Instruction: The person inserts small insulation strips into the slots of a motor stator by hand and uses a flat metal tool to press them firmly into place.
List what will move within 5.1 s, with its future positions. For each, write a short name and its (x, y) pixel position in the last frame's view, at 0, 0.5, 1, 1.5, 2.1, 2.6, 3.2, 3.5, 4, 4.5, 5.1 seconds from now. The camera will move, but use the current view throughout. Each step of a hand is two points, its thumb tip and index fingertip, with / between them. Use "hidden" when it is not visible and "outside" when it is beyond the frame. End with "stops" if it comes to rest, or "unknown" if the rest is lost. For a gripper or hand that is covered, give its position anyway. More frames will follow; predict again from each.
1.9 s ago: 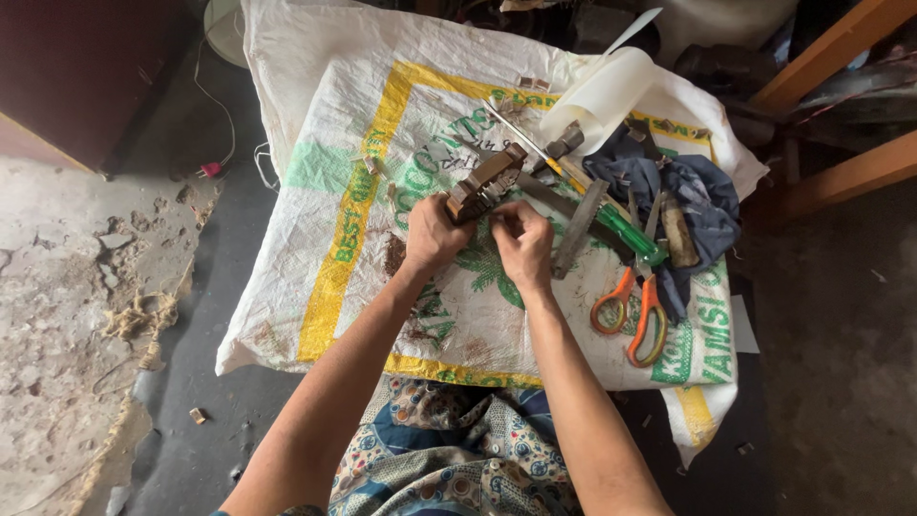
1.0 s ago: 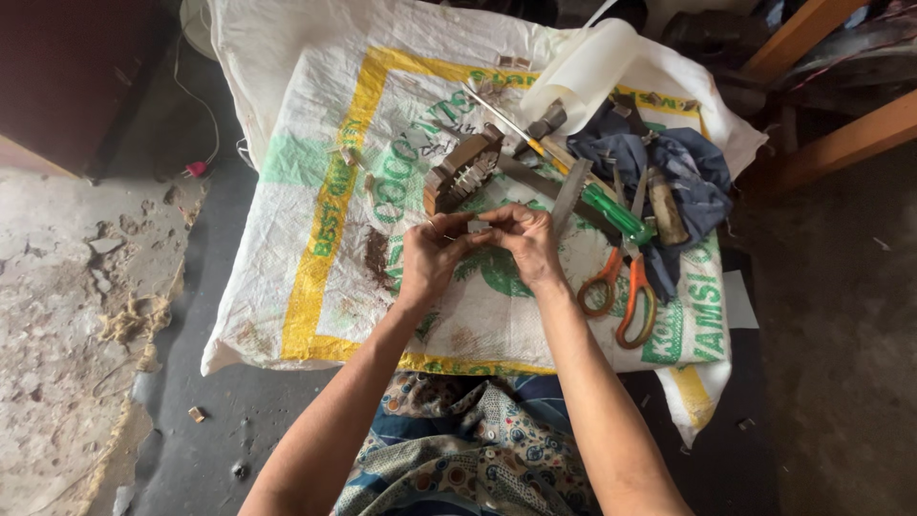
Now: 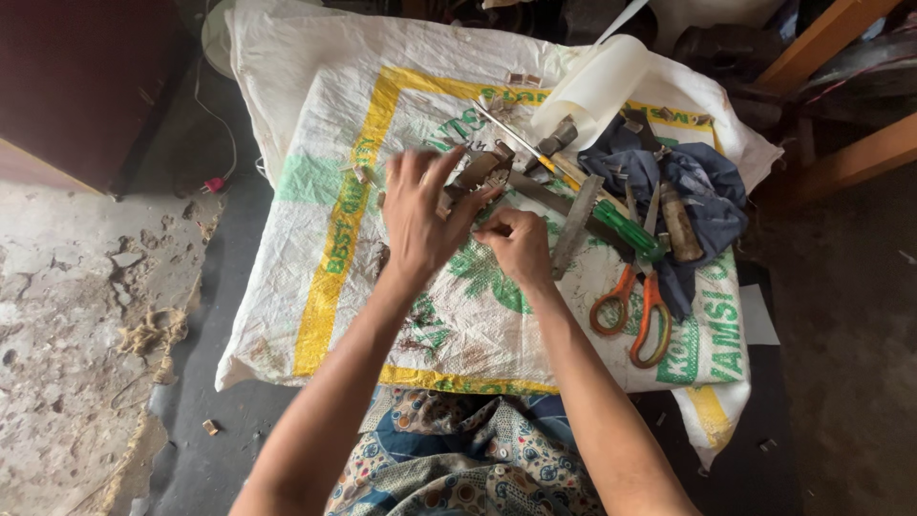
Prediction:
left hand: (480, 194)/(459, 155) (497, 174)/(481, 163) (499, 176)/(485, 164) (501, 178)/(482, 168) (503, 180)/(481, 169) (462, 232)/(439, 177) (448, 229)/(445, 228) (449, 231)/(449, 228) (444, 231)/(446, 226) (447, 229)/(450, 219) (446, 231)/(441, 226)
right hand: (480, 230)/(480, 233) (475, 224)/(474, 221) (478, 224)/(475, 219) (474, 234)/(470, 228) (472, 223)/(474, 218) (479, 213)/(486, 212) (468, 216)/(488, 214) (463, 213)/(496, 214) (468, 211)/(490, 212) (465, 211)/(482, 213) (473, 215)/(475, 217)

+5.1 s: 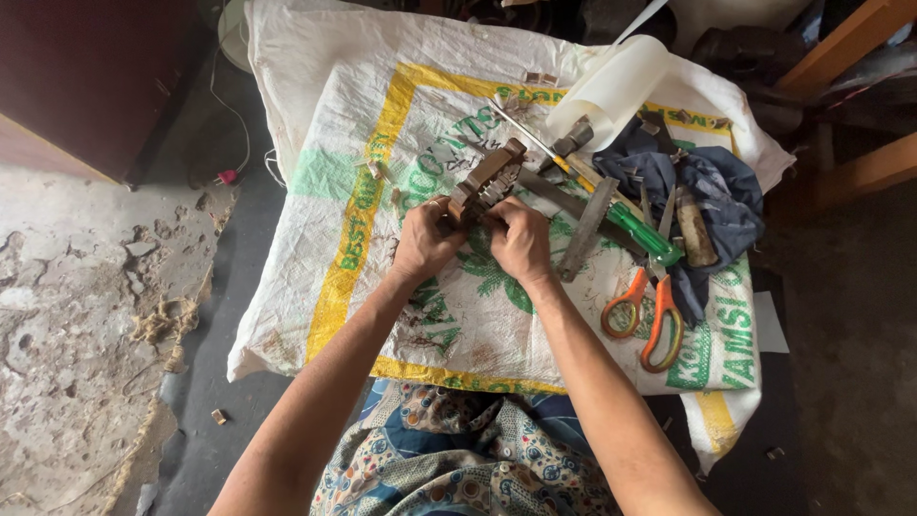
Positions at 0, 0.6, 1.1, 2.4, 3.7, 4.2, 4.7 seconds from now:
brown metal motor stator: (486, 183) (484, 186) (485, 187) (474, 200) (485, 210) stops
long green-handled screwdriver: (585, 182) (585, 182) (585, 182) (585, 182) (585, 182) (573, 176) (562, 191)
left hand: (461, 230)/(456, 226) (463, 229)/(458, 222) (465, 233)/(462, 224) (477, 239)/(476, 236) (474, 247)/(470, 237) (468, 244)/(471, 223) (476, 231)/(468, 218)
right hand: (488, 215)/(490, 218) (490, 226)/(486, 220) (489, 230)/(488, 227) (466, 160)/(527, 159) (508, 233)/(508, 230) (559, 153)/(565, 139) (531, 146)/(544, 147)

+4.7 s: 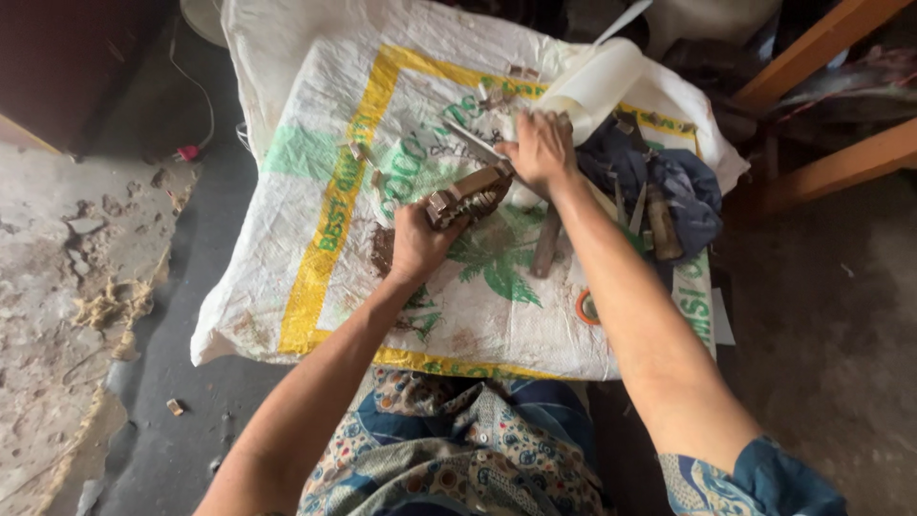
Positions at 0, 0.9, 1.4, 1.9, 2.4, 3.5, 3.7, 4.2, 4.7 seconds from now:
brown metal motor stator: (468, 196) (454, 186) (449, 175) stops
long green-handled screwdriver: (542, 183) (548, 101) (658, 220) (592, 294) (587, 298) (568, 294) (591, 261) (586, 239) (579, 268)
left hand: (462, 218)/(454, 205) (458, 224)/(448, 204) (448, 203)/(440, 191) (449, 207)/(445, 199) stops
right hand: (514, 136)/(527, 138) (527, 44)/(521, 51) (564, 173)/(537, 158) (531, 247)/(510, 215) (530, 247)/(514, 219) (509, 237)/(502, 219) (524, 225)/(508, 212) (517, 207)/(507, 210) (507, 216)/(482, 202)

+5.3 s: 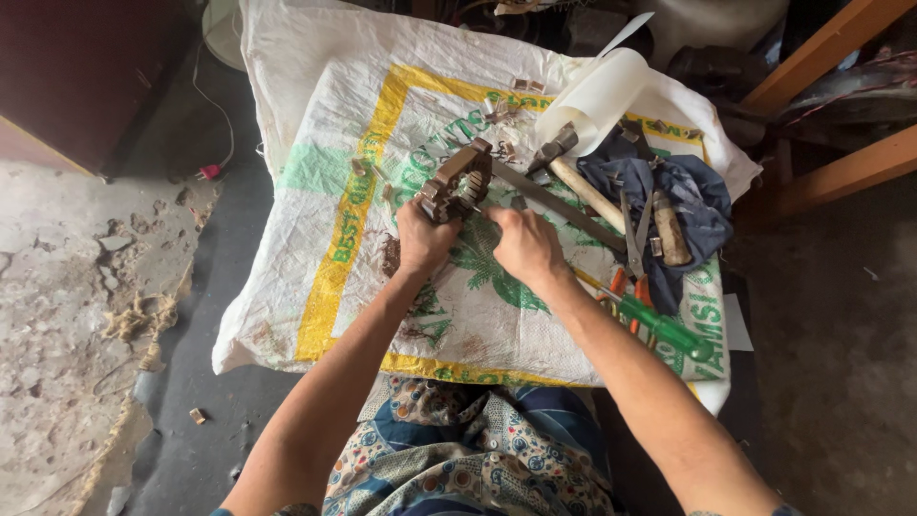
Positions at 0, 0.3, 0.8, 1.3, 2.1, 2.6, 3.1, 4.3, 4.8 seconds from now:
long green-handled screwdriver: (583, 278) (574, 278) (569, 287) (614, 285) (577, 186) stops
left hand: (453, 222)/(449, 214) (450, 221)/(439, 211) (451, 217)/(447, 212) (450, 216)/(444, 210) (444, 237)/(407, 195) (488, 233)/(492, 225) (489, 225)/(492, 213) (485, 229)/(493, 217) (484, 230)/(482, 197)
right hand: (508, 231)/(492, 215) (497, 225)/(486, 222) (505, 238)/(493, 229) (542, 227)/(528, 219) (523, 218)/(532, 210) (503, 204)/(518, 193) (515, 229)/(511, 226) (497, 255)/(496, 213) (501, 251)/(495, 224)

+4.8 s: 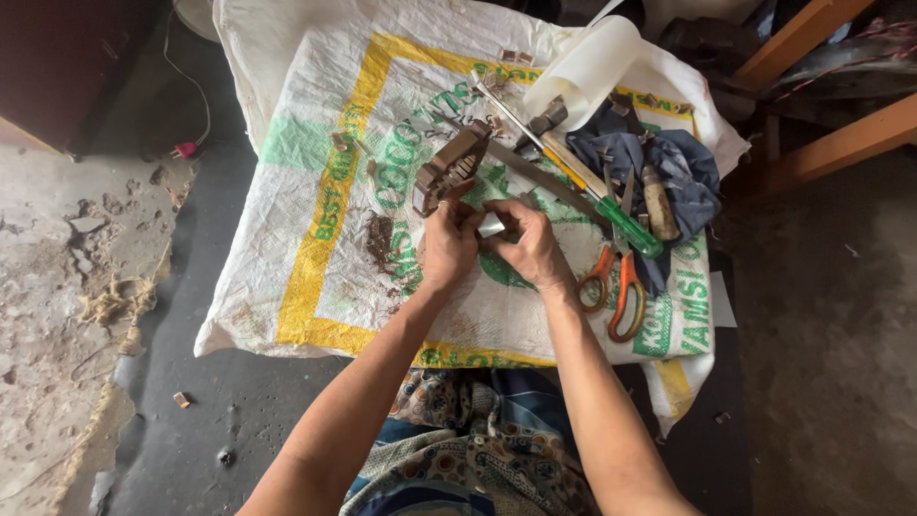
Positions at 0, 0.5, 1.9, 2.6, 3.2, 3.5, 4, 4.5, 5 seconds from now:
small translucent insulation strip: (490, 225) (489, 229) (486, 228) (472, 210) (467, 194) hidden hidden hidden hidden
left hand: (476, 216)/(475, 182) (475, 218)/(473, 183) (480, 220)/(483, 219) (469, 235)/(459, 212) (456, 214)/(434, 200) stops
right hand: (493, 238)/(487, 210) (491, 243)/(487, 213) (487, 235)/(492, 228) (475, 202)/(475, 205) (473, 191)/(471, 197) (476, 192)/(473, 195) (472, 188)/(473, 194) (474, 203)/(469, 200) (477, 196)/(469, 196)

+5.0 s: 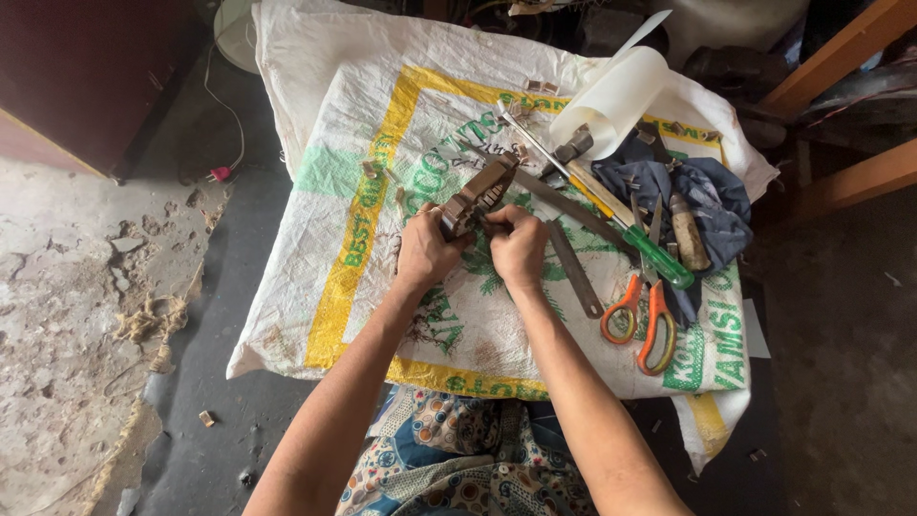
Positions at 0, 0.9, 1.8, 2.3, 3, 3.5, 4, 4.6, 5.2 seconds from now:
left hand: (471, 239)/(453, 226) (469, 239)/(451, 176) (468, 238)/(457, 196) (466, 238)/(452, 217) (461, 237)/(447, 227) (461, 237)/(446, 227) (464, 236)/(451, 224) (461, 244)/(437, 168) (459, 238)/(442, 169)
right hand: (497, 221)/(489, 220) (496, 215)/(506, 219) (489, 218)/(502, 216) (480, 221)/(498, 216) (480, 216)/(495, 216) (482, 215)/(497, 217) (488, 213)/(496, 216) (493, 225)/(495, 222) (474, 219)/(488, 223)

